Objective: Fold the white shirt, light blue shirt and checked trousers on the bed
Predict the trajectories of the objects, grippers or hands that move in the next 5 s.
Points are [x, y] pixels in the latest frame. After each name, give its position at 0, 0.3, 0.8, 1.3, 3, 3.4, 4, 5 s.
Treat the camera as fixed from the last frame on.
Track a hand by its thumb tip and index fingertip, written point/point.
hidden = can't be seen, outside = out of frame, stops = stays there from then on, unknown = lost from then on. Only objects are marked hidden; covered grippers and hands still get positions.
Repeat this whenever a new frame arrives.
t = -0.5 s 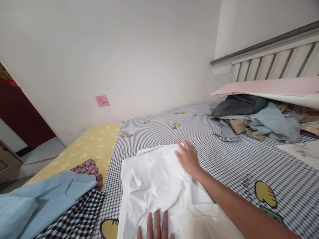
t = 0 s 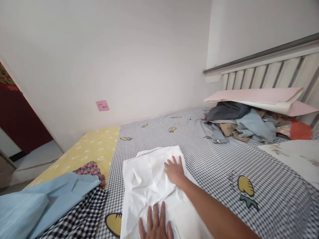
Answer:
white shirt: [159, 197] [160, 201] [163, 204] [164, 196] [167, 192] [164, 195] [164, 204] [164, 201]
right hand: [164, 170]/[162, 164] [158, 189]/[155, 180] [163, 193]/[159, 184] [142, 171]/[137, 166] [131, 165]/[134, 166] [136, 180]/[131, 171] [201, 174]/[195, 168] [182, 166]/[181, 167]

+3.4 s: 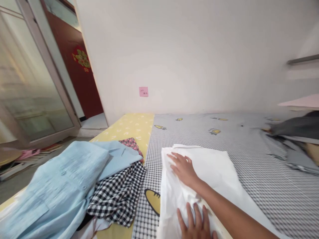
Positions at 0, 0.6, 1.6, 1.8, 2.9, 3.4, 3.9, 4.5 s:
white shirt: [202, 195] [202, 204] [201, 201] [202, 200] [197, 195] [198, 195] [198, 195] [221, 228]
left hand: [211, 229]/[203, 206] [204, 221]/[203, 203] [203, 220]/[202, 201] [202, 219]/[202, 201] [199, 217]/[199, 200] unknown
right hand: [172, 166]/[167, 156] [262, 195]/[250, 184] [231, 174]/[228, 175] [259, 182]/[247, 178] [228, 171]/[222, 167] unknown

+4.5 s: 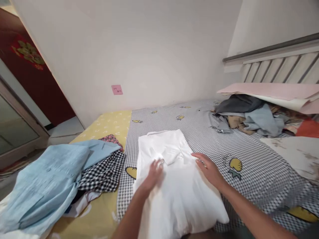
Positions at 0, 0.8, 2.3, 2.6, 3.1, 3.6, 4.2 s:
white shirt: [173, 174] [169, 180] [171, 168] [171, 168] [169, 169] [165, 167] [165, 166]
left hand: [157, 168]/[156, 161] [138, 213]/[144, 196] [147, 150]/[147, 158] [144, 161]/[143, 159] [131, 167]/[129, 163] [152, 170]/[152, 161] [154, 169]/[151, 159]
right hand: [197, 159]/[191, 155] [215, 192]/[198, 189] [186, 145]/[185, 146] [188, 150]/[186, 144] [190, 145]/[187, 137] [176, 170]/[173, 162] [210, 167]/[204, 170]

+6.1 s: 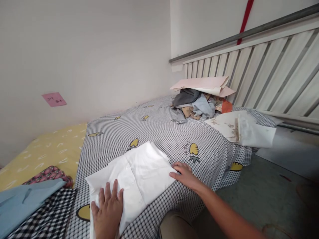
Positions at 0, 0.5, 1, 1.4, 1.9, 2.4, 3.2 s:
white shirt: [134, 181] [134, 181] [134, 183] [137, 185] [142, 185] [143, 185] [143, 179]
left hand: [120, 193]/[116, 182] [120, 194]/[115, 182] [119, 194]/[115, 183] [120, 195]/[116, 183] [120, 188]/[119, 180] [113, 180]/[109, 173] [77, 231]/[78, 217]
right hand: [170, 172]/[171, 174] [171, 173]/[176, 176] [165, 165]/[160, 158] [143, 160]/[142, 153] [143, 158]/[142, 151] [143, 158]/[143, 151] [176, 162]/[174, 155]

